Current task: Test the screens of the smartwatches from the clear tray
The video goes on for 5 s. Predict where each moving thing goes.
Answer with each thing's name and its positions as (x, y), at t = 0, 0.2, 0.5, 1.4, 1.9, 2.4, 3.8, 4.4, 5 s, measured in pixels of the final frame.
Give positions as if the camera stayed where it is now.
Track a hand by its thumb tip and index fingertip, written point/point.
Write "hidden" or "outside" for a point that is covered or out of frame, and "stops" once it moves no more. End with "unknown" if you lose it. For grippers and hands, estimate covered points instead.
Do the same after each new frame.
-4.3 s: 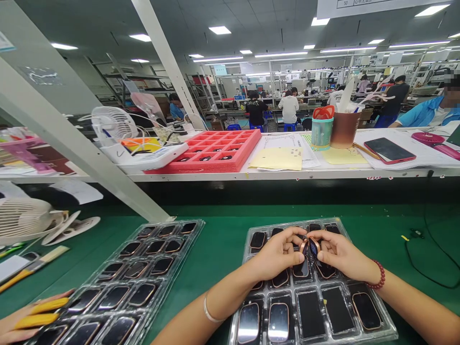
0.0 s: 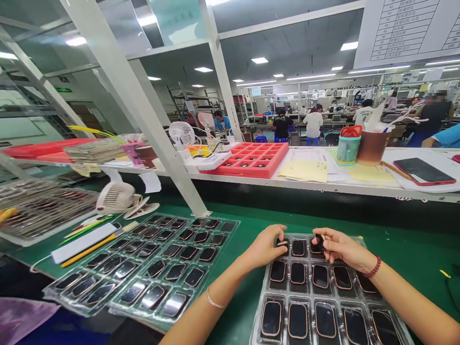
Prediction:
rose-gold smartwatch: (319, 242) (325, 237) (329, 232) (329, 240) (333, 241) (332, 243) (332, 243) (330, 246) (331, 242)
rose-gold smartwatch: (282, 245) (299, 234) (311, 231) (310, 236) (311, 239) (310, 240) (310, 240) (310, 244) (311, 239)
left hand: (287, 247)/(283, 241) (308, 229)/(306, 226) (312, 230)/(315, 220) (312, 243)/(316, 229) (315, 238)/(318, 232) (318, 240)/(319, 235) (312, 242)/(318, 235) (313, 234)/(318, 238) (316, 248)/(319, 234)
right hand: (320, 241)/(313, 232) (328, 237)/(320, 228) (334, 233)/(325, 224) (328, 245)/(321, 232) (330, 238)/(323, 236) (327, 244)/(322, 240) (329, 246)/(322, 240) (330, 241)/(322, 241) (330, 252)/(321, 239)

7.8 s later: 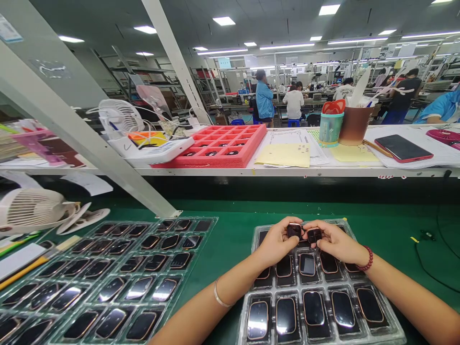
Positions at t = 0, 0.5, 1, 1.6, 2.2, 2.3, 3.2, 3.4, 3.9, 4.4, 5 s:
left hand: (300, 239)/(302, 224) (295, 243)/(302, 224) (296, 242)/(303, 223) (300, 237)/(302, 223) (301, 234)/(301, 224) (302, 235)/(301, 225) (299, 228)/(302, 227) (302, 231)/(303, 226) (300, 237)/(301, 223) stops
right hand: (318, 246)/(303, 232) (318, 243)/(305, 230) (320, 244)/(305, 229) (317, 238)/(307, 227) (315, 237)/(306, 227) (315, 237)/(305, 228) (314, 232)/(308, 233) (315, 234)/(308, 230) (316, 237)/(308, 227) (317, 240)/(308, 227) (317, 241)/(309, 231)

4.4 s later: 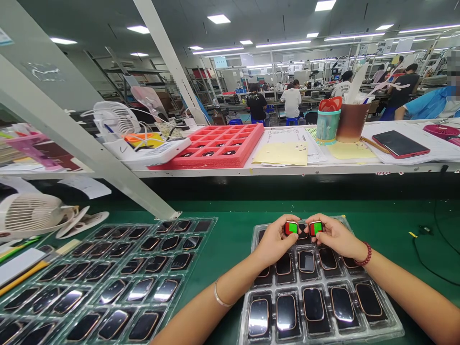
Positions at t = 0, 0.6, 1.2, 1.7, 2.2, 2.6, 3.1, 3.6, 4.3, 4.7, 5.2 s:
rose-gold smartwatch: (316, 228) (318, 229) (321, 231) (316, 226) (314, 227) (317, 220) (318, 216) (319, 226) stops
rose-gold smartwatch: (291, 228) (294, 228) (295, 231) (293, 229) (292, 227) (292, 221) (290, 217) (296, 225) stops
left hand: (298, 235)/(299, 221) (300, 234)/(301, 218) (296, 226)/(303, 225) (299, 234)/(301, 223) (296, 236)/(300, 219) (300, 234)/(298, 212) (290, 215)/(296, 216) (300, 233)/(301, 217) stops
right hand: (316, 237)/(306, 225) (315, 239)/(308, 229) (315, 232)/(313, 233) (316, 235)/(306, 222) (315, 236)/(305, 221) (316, 233)/(309, 209) (321, 218)/(312, 215) (315, 235)/(309, 223) (316, 234)/(309, 224) (317, 235)/(308, 225) (317, 237)/(307, 227)

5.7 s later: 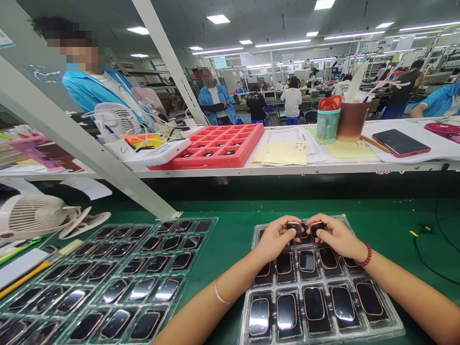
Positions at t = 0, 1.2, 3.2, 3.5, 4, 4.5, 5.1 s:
rose-gold smartwatch: (317, 229) (319, 229) (294, 282) (312, 221) (344, 237) (325, 230) (313, 225)
rose-gold smartwatch: (294, 229) (294, 226) (289, 226) (291, 224) (277, 255) (272, 258) (292, 229)
left hand: (300, 231)/(302, 223) (298, 238)/(301, 217) (298, 235)/(296, 221) (295, 234)/(297, 218) (268, 279)/(287, 235) (261, 266)/(275, 233) (300, 235)/(300, 224)
right hand: (316, 234)/(306, 225) (318, 235)/(308, 228) (301, 238)/(279, 242) (312, 226)/(304, 210) (344, 260)/(319, 215) unknown

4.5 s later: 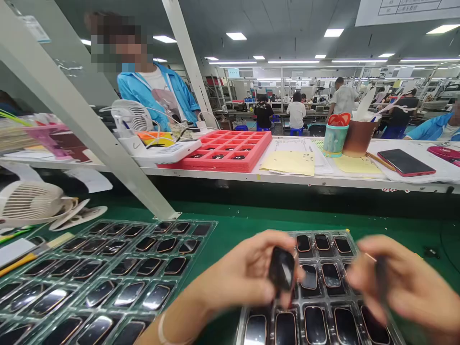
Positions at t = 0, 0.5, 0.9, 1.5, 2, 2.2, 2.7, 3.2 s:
rose-gold smartwatch: (334, 245) (319, 239) (319, 240) (313, 241) (313, 243) (314, 243) (315, 237) (315, 242)
rose-gold smartwatch: (282, 269) (297, 241) (296, 237) (301, 239) (301, 241) (302, 240) (300, 236) (292, 239)
left hand: (271, 277)/(284, 244) (306, 248)/(305, 236) (303, 246)/(303, 229) (306, 244)/(304, 225) (307, 246)/(304, 227) (307, 245)/(305, 228) (303, 239)/(303, 229) (298, 241)/(300, 233)

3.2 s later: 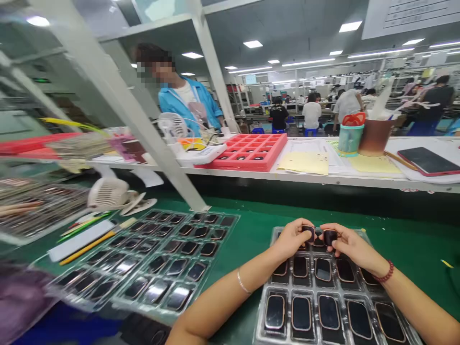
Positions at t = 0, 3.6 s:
left hand: (313, 235)/(315, 228) (305, 245)/(301, 237)

